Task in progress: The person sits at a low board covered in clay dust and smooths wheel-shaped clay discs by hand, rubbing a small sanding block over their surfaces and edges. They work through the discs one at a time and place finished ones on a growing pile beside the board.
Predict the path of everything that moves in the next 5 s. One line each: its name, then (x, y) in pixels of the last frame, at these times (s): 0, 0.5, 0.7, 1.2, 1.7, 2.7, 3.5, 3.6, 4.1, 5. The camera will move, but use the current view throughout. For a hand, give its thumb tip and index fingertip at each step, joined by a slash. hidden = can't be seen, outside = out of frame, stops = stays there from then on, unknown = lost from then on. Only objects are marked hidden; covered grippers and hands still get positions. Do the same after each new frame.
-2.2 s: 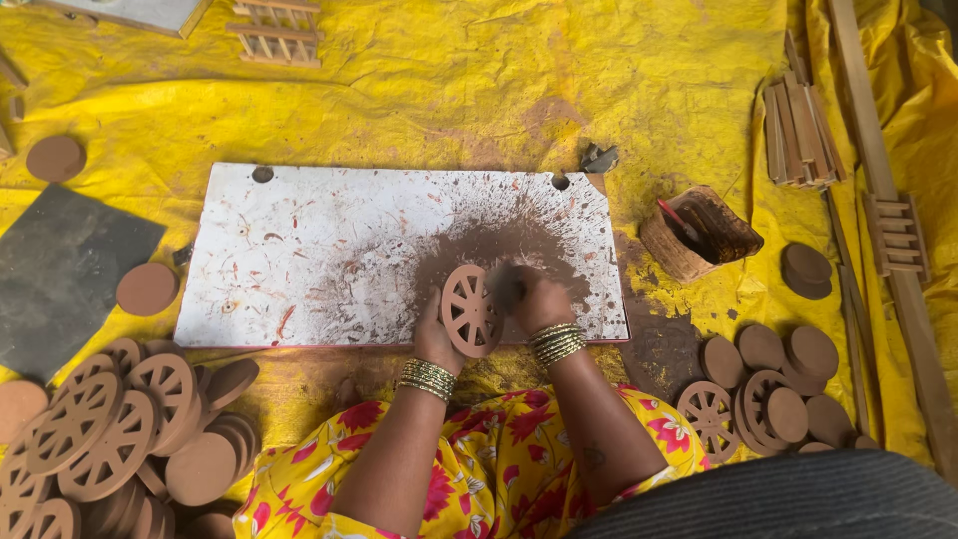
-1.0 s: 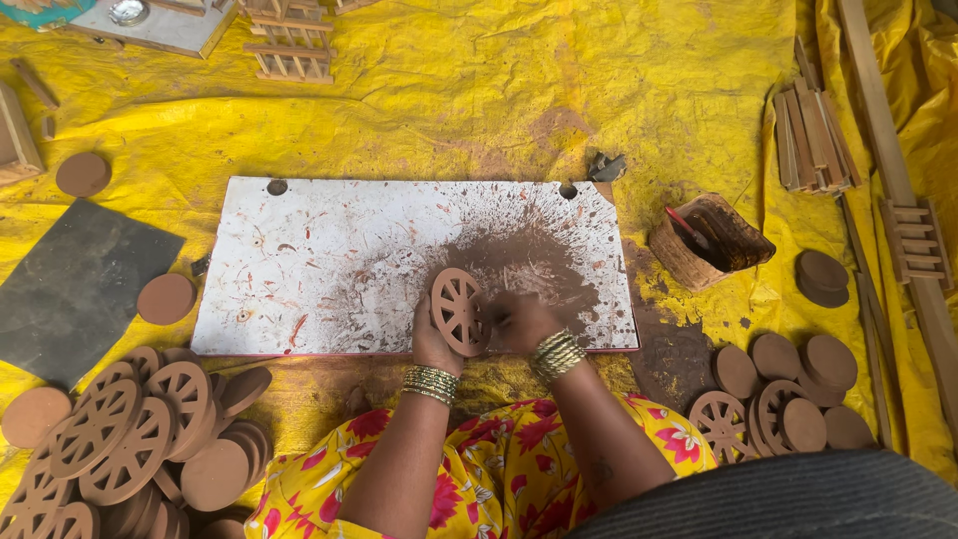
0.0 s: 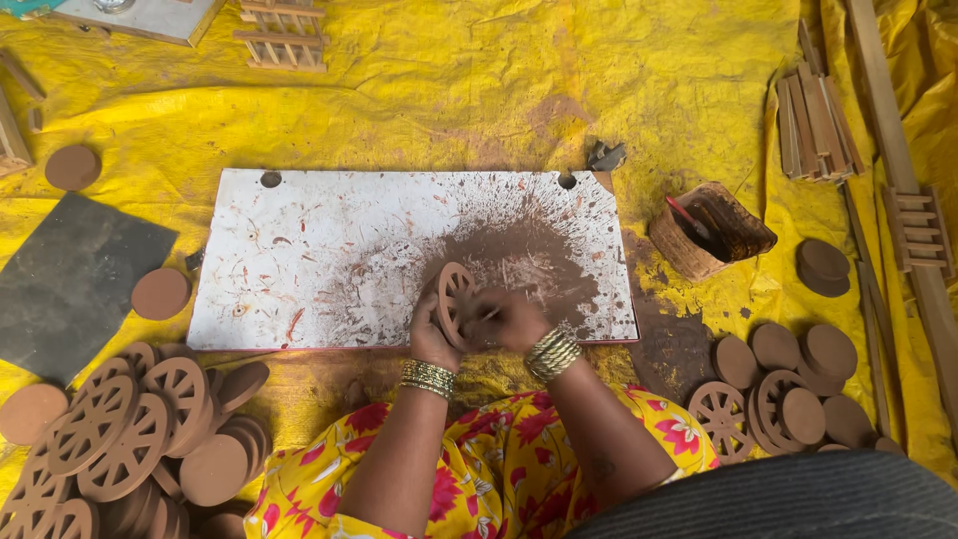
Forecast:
spoked clay wheel: (457, 305) (455, 303) (454, 304) (443, 300) (442, 300) (447, 287) (450, 277) (462, 287) (482, 309) (496, 309)
small gray sanding block: (473, 316) (453, 322) (485, 299) (492, 305) (503, 293) (467, 321) (461, 326) (510, 284) (484, 301) (505, 291)
left hand: (430, 295)/(440, 273) (424, 296)/(446, 283) (418, 298)/(436, 280) (405, 299)/(418, 275) (405, 300)/(416, 278) (462, 289)/(416, 270) (438, 281)/(435, 269) (466, 299)/(463, 296) (504, 324)/(495, 317) (495, 322)/(496, 309)
right hand: (479, 327)/(477, 319) (472, 331)/(472, 326) (489, 307)/(491, 295) (493, 321)/(499, 304) (512, 304)/(514, 302) (485, 319)/(480, 304) (474, 323)/(464, 313) (505, 298)/(504, 284) (471, 316)/(476, 291) (502, 280)/(494, 277)

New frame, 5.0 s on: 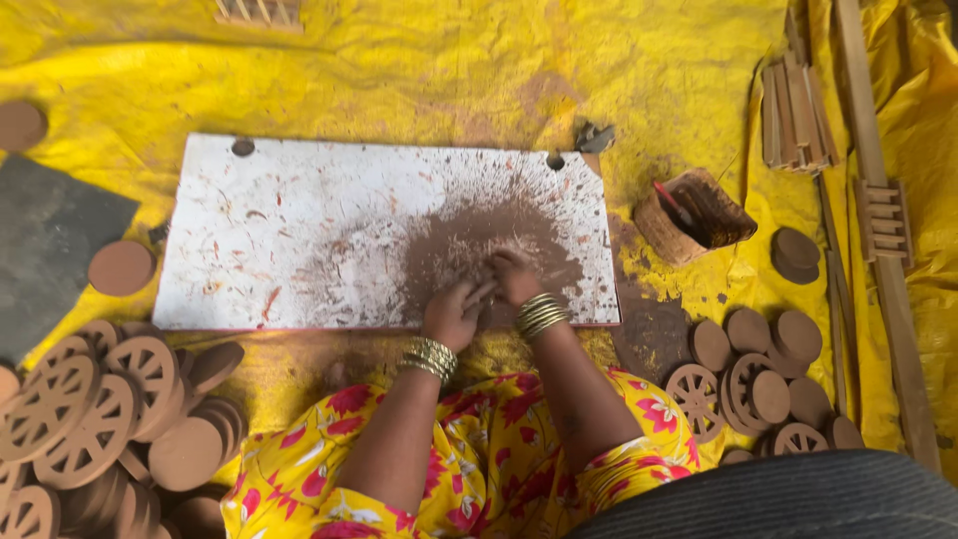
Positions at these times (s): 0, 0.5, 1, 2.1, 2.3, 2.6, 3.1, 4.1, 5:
spoked clay wheel: (479, 290) (467, 291) (464, 292) (460, 290) (457, 290) (468, 288) (474, 287) (473, 292) (456, 278)
small gray sanding block: (488, 273) (473, 276) (469, 271) (468, 270) (460, 272) (478, 268) (485, 269) (506, 264) (477, 280)
left hand: (477, 303)/(478, 290) (481, 305)/(479, 301) (477, 307)/(475, 296) (469, 303)/(469, 294) (468, 295)/(469, 289) (473, 301)/(465, 296) (476, 300)/(473, 299) (475, 304)/(470, 292) (462, 282)/(463, 270)
right hand: (485, 261)/(477, 258) (472, 270)/(475, 256) (465, 266)/(470, 252) (468, 258)/(466, 249) (457, 263)/(455, 254) (476, 251)/(467, 250) (477, 252)/(464, 256) (498, 255)/(515, 238) (476, 292)/(472, 255)

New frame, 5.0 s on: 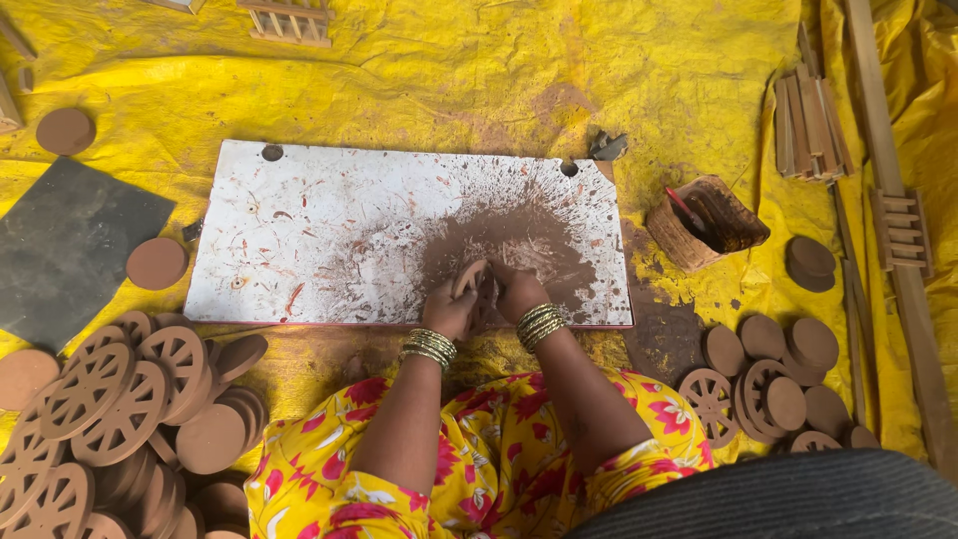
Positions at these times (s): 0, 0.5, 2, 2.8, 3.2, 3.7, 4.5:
spoked clay wheel: (470, 281) (468, 267) (119, 413) stops
small gray sanding block: (491, 284) (470, 298) hidden hidden (712, 375) (494, 313) (458, 320)
spoked clay wheel: (708, 406) (708, 406) hidden (695, 391) (729, 361) (432, 291) (446, 303)
left hand: (476, 286)/(478, 274) (437, 261)/(471, 256) (80, 512)/(92, 478) (437, 308)/(442, 289) (461, 309)/(465, 301) (363, 284)/(429, 251) (407, 284)/(436, 274)
right hand: (490, 296)/(486, 260) (483, 302)/(482, 277) (801, 381)/(812, 365) (675, 406)/(687, 403) (731, 361)/(737, 360) (502, 303)/(497, 300) (482, 346)/(459, 305)

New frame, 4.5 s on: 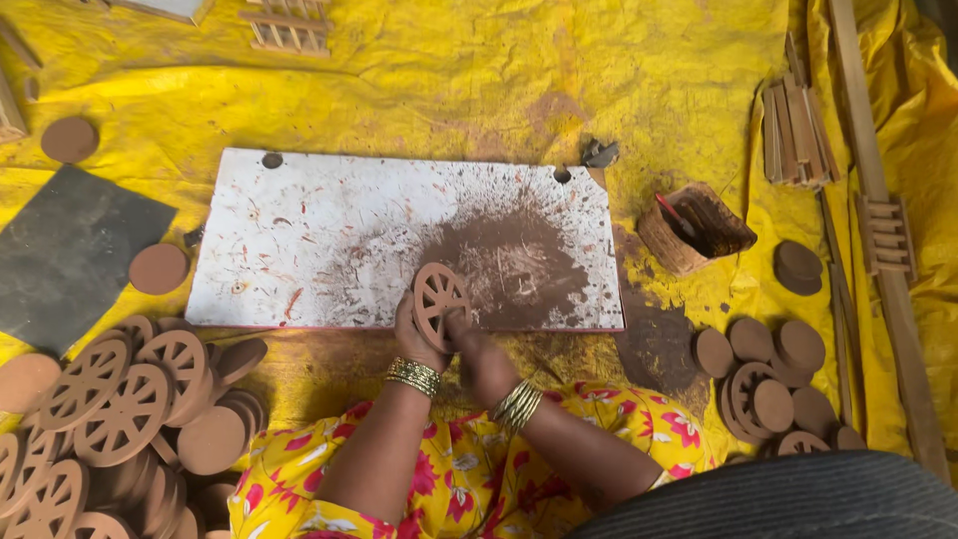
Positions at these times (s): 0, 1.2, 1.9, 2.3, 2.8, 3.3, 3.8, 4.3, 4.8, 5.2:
small gray sanding block: (454, 323) (459, 315) hidden hidden hidden hidden hidden (475, 332) (460, 323) (500, 291)
spoked clay wheel: (442, 307) (448, 318) (462, 319) (461, 329) (462, 323) (455, 316) (460, 317) (437, 303) (437, 307) (452, 316)
left hand: (403, 289)/(432, 278) (409, 300)/(448, 293) (419, 300)/(458, 292) (423, 305)/(462, 302) (418, 301)/(455, 291) (411, 298)/(448, 288) (418, 287)/(458, 279) (393, 287)/(427, 273) (398, 295)/(430, 281) (411, 303)/(443, 292)
right hand: (478, 349)/(454, 309) (462, 343)/(452, 307) (455, 329)/(450, 307) (462, 332)/(461, 289) (457, 337)/(450, 300) (459, 348)/(447, 307) (468, 356)/(452, 335) (489, 334)/(477, 318) (466, 328)/(469, 323) (494, 307)/(500, 302)

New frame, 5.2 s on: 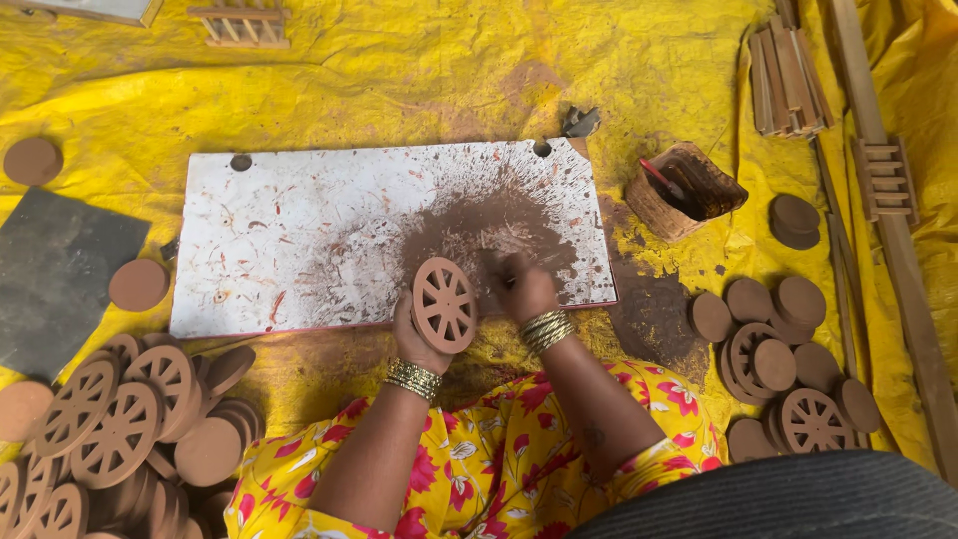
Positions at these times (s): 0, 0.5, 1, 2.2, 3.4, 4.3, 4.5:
small gray sanding block: (493, 273) (494, 279) (490, 288) (445, 335) (462, 288) (478, 279) (497, 278)
spoked clay wheel: (443, 304) (449, 309) (447, 310) (431, 299) (462, 306) (474, 308) (487, 306)
left hand: (402, 294)/(434, 279) (410, 293)/(443, 282) (410, 293)/(445, 280) (411, 291)/(433, 282) (466, 315)/(466, 297) (475, 317)/(478, 301) (476, 320)/(476, 294)
right hand: (487, 290)/(493, 284) (487, 295)/(489, 287) (479, 296)/(485, 287) (457, 356)/(462, 341) (463, 288)/(458, 265) (471, 275)/(471, 266) (486, 263)/(476, 264)

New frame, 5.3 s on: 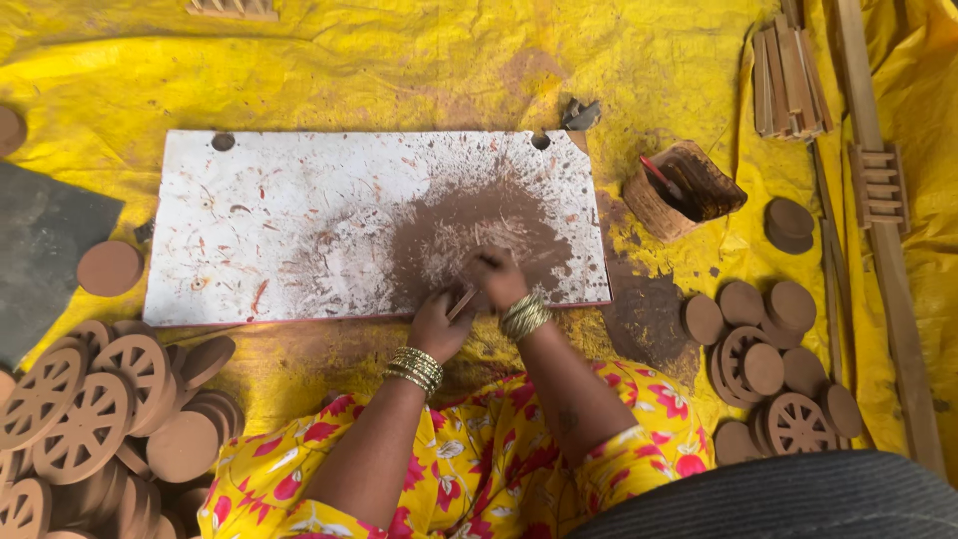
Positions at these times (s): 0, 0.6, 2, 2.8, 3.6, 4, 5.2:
small gray sanding block: (476, 273) (478, 275) (446, 286) (463, 274) (477, 280) (455, 307) (529, 283)
spoked clay wheel: (463, 301) (471, 305) (447, 302) (459, 309) (468, 313) (450, 317) (406, 275)
left hand: (469, 311)/(464, 295) (477, 316)/(473, 297) (464, 318)/(468, 303) (461, 323)/(465, 304) (468, 333)/(468, 300) (465, 333)/(463, 313) (349, 289)/(370, 253)
right hand: (465, 264)/(462, 265) (466, 265)/(462, 263) (444, 282)/(445, 275) (453, 271)/(449, 267) (456, 274)/(453, 269) (447, 275)/(450, 267) (515, 254)/(510, 255)

